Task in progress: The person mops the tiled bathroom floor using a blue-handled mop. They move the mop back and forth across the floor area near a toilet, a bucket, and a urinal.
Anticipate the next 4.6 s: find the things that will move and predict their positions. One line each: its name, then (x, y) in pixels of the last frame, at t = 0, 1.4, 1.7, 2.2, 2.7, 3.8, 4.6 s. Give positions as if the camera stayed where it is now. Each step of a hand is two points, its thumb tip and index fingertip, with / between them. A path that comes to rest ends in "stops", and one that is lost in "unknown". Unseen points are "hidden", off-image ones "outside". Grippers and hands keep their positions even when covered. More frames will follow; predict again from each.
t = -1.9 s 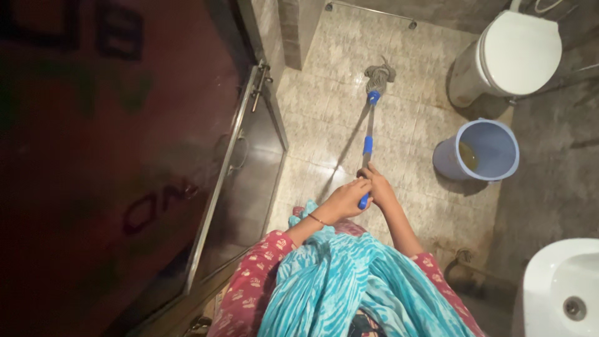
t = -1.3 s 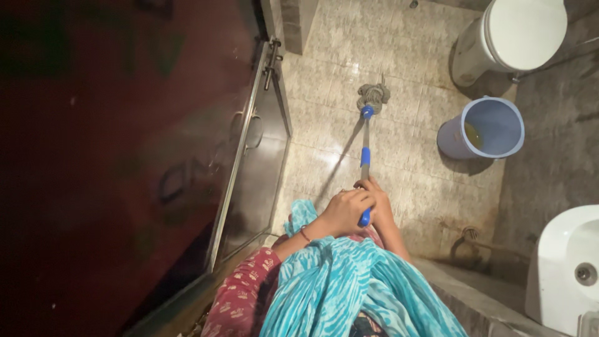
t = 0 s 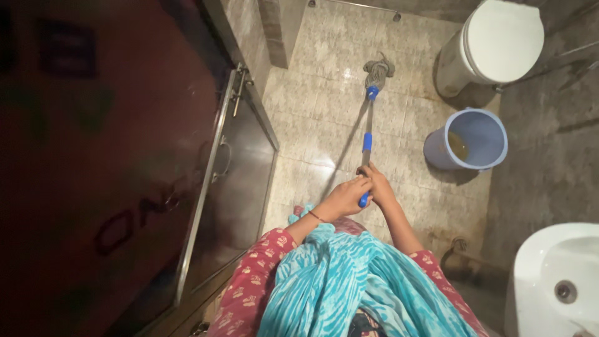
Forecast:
blue-handled string mop: (369, 129) (376, 110) (375, 116) (373, 141) (371, 140) (381, 130) (374, 140)
left hand: (371, 200)/(369, 188) (375, 172)/(373, 163) (373, 181)/(374, 169) (372, 208)/(371, 198) (372, 202)/(371, 194) (375, 195)/(376, 185) (375, 201)/(375, 192)
right hand: (361, 180)/(359, 172) (364, 159)/(363, 151) (365, 167)/(363, 159) (362, 193)/(360, 181) (359, 188)/(357, 181) (366, 179)/(366, 173) (362, 188)/(361, 180)

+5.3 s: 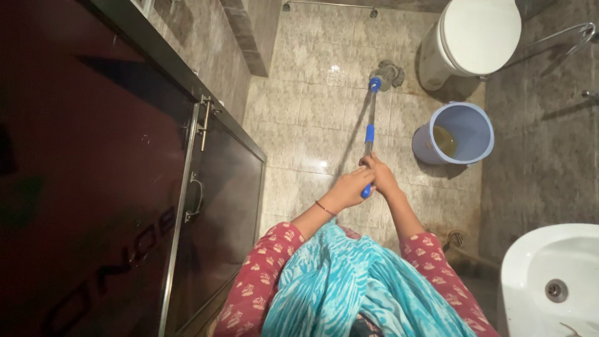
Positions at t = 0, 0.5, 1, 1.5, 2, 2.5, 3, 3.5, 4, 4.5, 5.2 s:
blue-handled string mop: (372, 124) (372, 141) (361, 154) (360, 138) (349, 127) (322, 132) (325, 139) (322, 122) (329, 119) (345, 148) (345, 138)
left hand: (374, 189)/(372, 181) (364, 209)/(365, 194) (362, 223)/(363, 212) (364, 208)/(366, 195) (344, 185)/(342, 176) (324, 196)/(323, 188) (339, 202)/(337, 191) (345, 179)/(342, 172) (348, 180)/(345, 171) (359, 219)/(355, 208) (362, 203)/(361, 195)
right hand: (364, 170)/(362, 164) (356, 190)/(356, 183) (349, 202)/(346, 194) (355, 187)/(353, 182) (334, 172)/(334, 161) (314, 186)/(313, 175) (324, 182)/(320, 172) (327, 164)/(324, 157) (332, 162)/(331, 158) (345, 197)/(340, 188) (347, 181)/(343, 176)

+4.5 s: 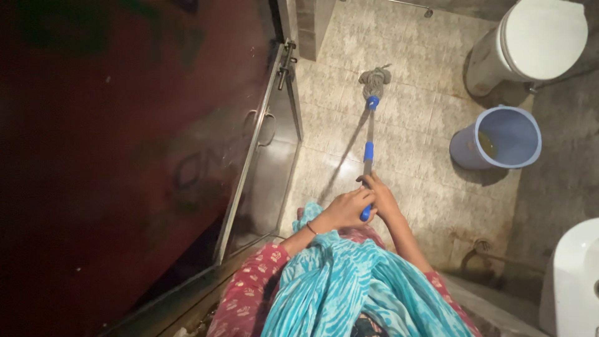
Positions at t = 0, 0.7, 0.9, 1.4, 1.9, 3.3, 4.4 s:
blue-handled string mop: (371, 139) (372, 130) (370, 121) (369, 116) (373, 143) (373, 113) (369, 135)
left hand: (375, 212)/(372, 201) (381, 194)/(381, 186) (381, 187)/(380, 181) (377, 182)/(376, 173) (377, 215)/(375, 205) (378, 180)/(376, 169) (372, 192)/(371, 185)
right hand: (363, 190)/(359, 180) (367, 174)/(364, 169) (365, 167)/(364, 161) (363, 164)/(363, 158) (365, 193)/(363, 185) (368, 162)/(365, 155) (359, 182)/(357, 175)

